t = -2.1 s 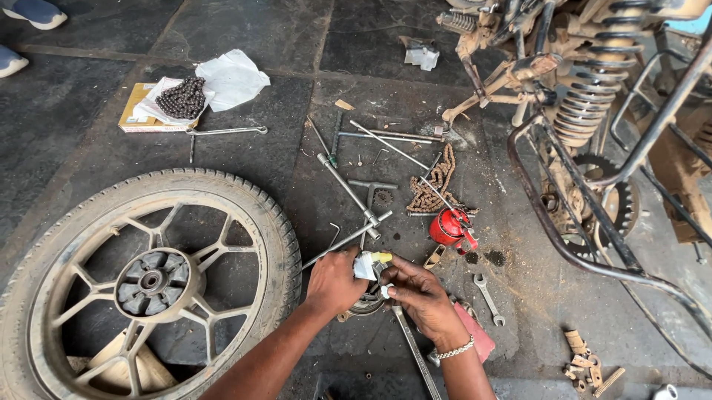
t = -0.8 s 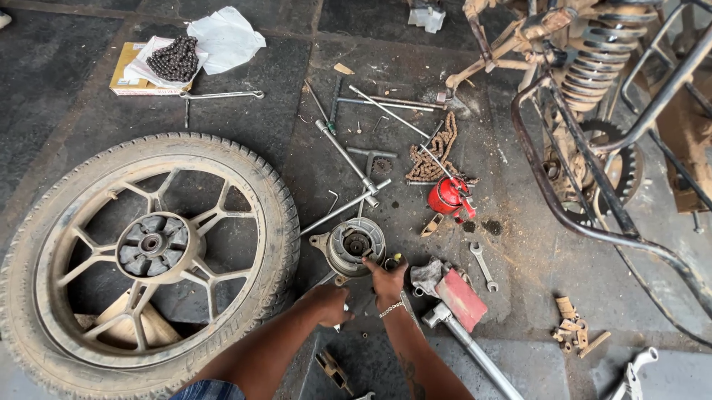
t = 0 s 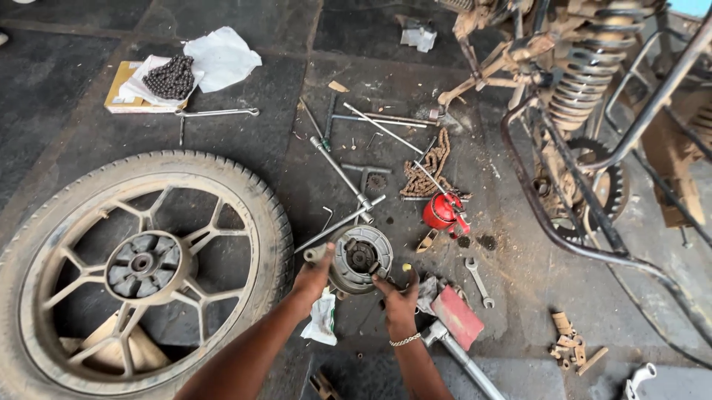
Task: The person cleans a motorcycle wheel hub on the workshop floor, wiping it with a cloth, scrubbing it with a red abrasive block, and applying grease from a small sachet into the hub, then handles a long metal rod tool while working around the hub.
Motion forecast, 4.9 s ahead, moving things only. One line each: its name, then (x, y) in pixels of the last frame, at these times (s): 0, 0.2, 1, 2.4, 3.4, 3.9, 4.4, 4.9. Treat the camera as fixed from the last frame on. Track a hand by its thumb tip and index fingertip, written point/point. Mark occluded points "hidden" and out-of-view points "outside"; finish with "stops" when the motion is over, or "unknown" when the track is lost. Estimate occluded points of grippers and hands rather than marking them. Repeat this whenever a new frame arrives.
round metal brake hub plate: (360, 258) (358, 241) (294, 210) (219, 202) (247, 209) (232, 210) (245, 204) (241, 203)
left hand: (332, 248)/(314, 258) (322, 223)/(322, 234) (302, 195)/(308, 209) (315, 193)/(315, 212) (293, 188)/(301, 205) (295, 189)/(304, 209) (291, 189)/(303, 203) (300, 190)/(306, 207)
right hand: (374, 278)/(405, 264) (375, 270)/(404, 253) (352, 282)/(345, 245) (338, 279)/(338, 250) (332, 288)/(351, 241) (335, 292)/(348, 240) (336, 287)/(351, 236) (346, 281)/(348, 242)

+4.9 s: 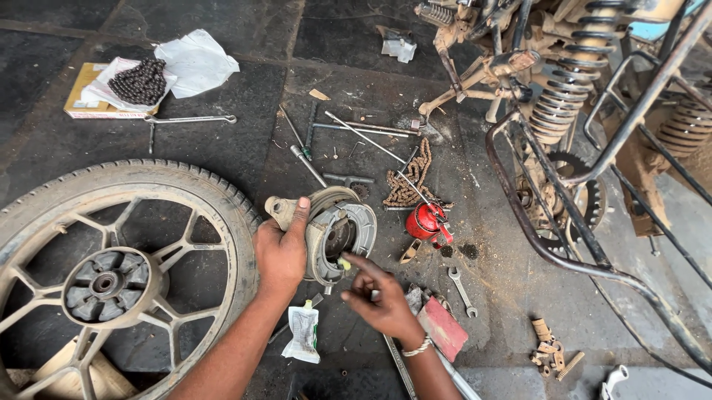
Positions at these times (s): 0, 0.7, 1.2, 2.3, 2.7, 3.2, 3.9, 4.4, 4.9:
round metal brake hub plate: (338, 233) (341, 237) (353, 227) (364, 215) (365, 219) (363, 220) (364, 219) (353, 230) (352, 248)
left hand: (304, 202)/(308, 220) (309, 204)/(311, 223) (307, 217)/(318, 224) (317, 217)/(349, 228) (320, 220)/(351, 235) (318, 219)/(349, 233) (321, 221)/(348, 243) (309, 208)/(336, 226) (319, 214)/(339, 241)
right hand: (348, 294)/(350, 255) (356, 282)/(349, 259) (378, 263)/(398, 237) (378, 283)/(388, 235) (376, 282)/(370, 244) (379, 277)/(383, 243) (362, 290)/(361, 242) (377, 292)/(374, 248) (374, 310)/(361, 262)

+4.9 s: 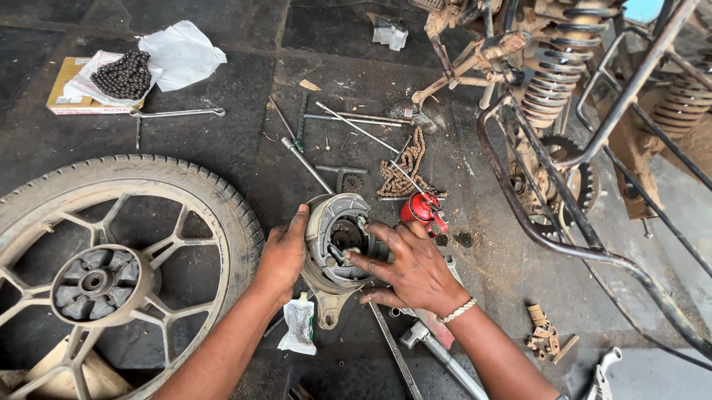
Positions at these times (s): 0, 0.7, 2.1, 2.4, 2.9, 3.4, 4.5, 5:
round metal brake hub plate: (339, 241) (343, 246) (336, 230) (352, 254) (358, 275) (360, 272) hidden hidden
left hand: (305, 207)/(327, 234) (312, 211)/(324, 240) (294, 210)/(320, 230) (308, 236)/(318, 254) (331, 250)/(318, 257) (347, 302)/(333, 288) (260, 207)/(211, 193) unknown
right hand: (362, 303)/(348, 256) (364, 309)/(344, 258) (397, 233)/(414, 219) (379, 257)/(400, 242) (380, 261)/(406, 245) (374, 265)/(412, 236) (346, 150)/(363, 133) (365, 141)/(361, 118)

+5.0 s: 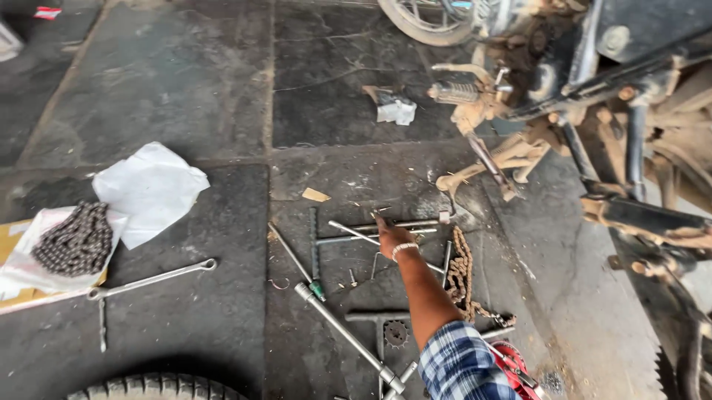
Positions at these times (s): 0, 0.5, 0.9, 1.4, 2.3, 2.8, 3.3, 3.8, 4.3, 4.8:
long metal axle rod: (398, 224) (392, 255) (377, 288) outside outside outside outside outside outside outside
thin steel T-handle wrench: (376, 241) (375, 256) stops
right hand: (387, 241)/(378, 211) (383, 242)/(390, 253) (368, 277)/(399, 226) outside outside outside outside outside outside outside

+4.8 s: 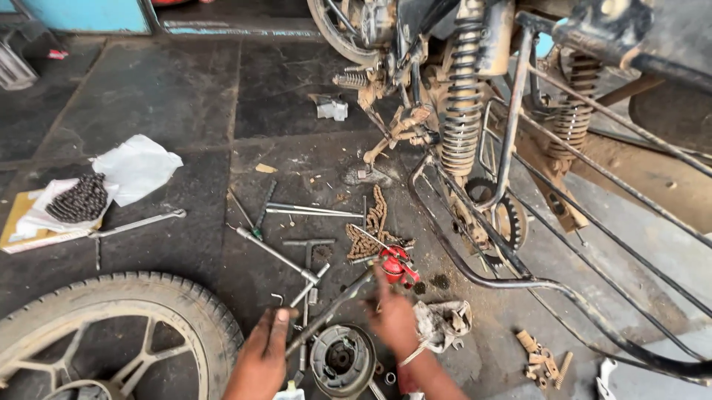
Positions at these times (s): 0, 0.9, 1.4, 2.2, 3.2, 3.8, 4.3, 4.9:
white grease sachet: (289, 394) (289, 394) (289, 394) (289, 394) (289, 394) (289, 394) (289, 399) (295, 357)
long metal axle rod: (332, 308) (331, 298) (335, 304) (346, 305) (341, 311) (315, 288) (297, 294) (287, 305)
left hand: (281, 308)/(289, 310) (269, 310)/(289, 316) (274, 313)/(295, 319) (283, 329)/(269, 355) (274, 321)/(278, 371) (253, 320)/(264, 350) (260, 326)/(281, 338) (265, 326)/(281, 346)
right hand: (362, 303)/(379, 262) (389, 305)/(400, 259) (405, 280)/(394, 271) (422, 248)/(401, 265) (324, 353)/(327, 325) outside/(309, 389) outside/(310, 365) (293, 380)/(322, 315)

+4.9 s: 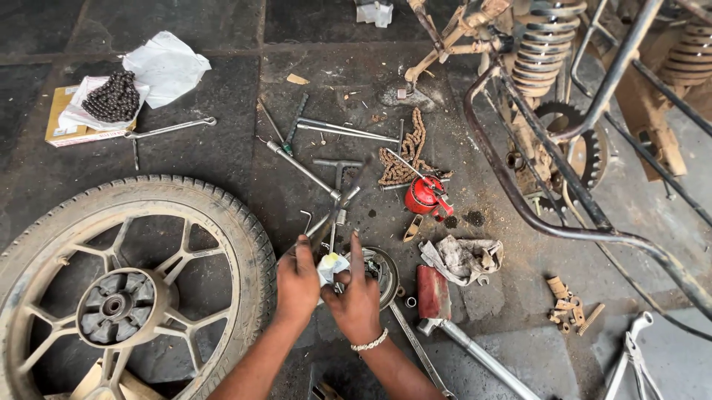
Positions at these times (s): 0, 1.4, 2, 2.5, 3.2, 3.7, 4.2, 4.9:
white grease sachet: (332, 268) (324, 263) (318, 263) (334, 269) (343, 275) (344, 272) (368, 273) (395, 244)
small white sachet cap: hidden hidden (370, 261) (347, 268) (349, 272) hidden hidden hidden
long metal axle rod: (324, 222) (359, 212) (354, 210) (361, 234) (366, 245) (369, 238) (345, 226) (366, 235)
left hand: (302, 239)/(316, 259) (302, 229)/(310, 255) (292, 225)/(302, 251) (317, 234)/(320, 259) (328, 240)/(330, 264) (325, 240)/(328, 259) (299, 229)/(311, 260) (291, 237)/(296, 264)
right hand: (326, 290)/(358, 235) (326, 296)/(332, 258) (379, 256)/(378, 235) (338, 276)/(359, 240) (356, 256)/(369, 241) (344, 269)/(363, 245) (377, 256)/(399, 234) (438, 207)/(446, 202)

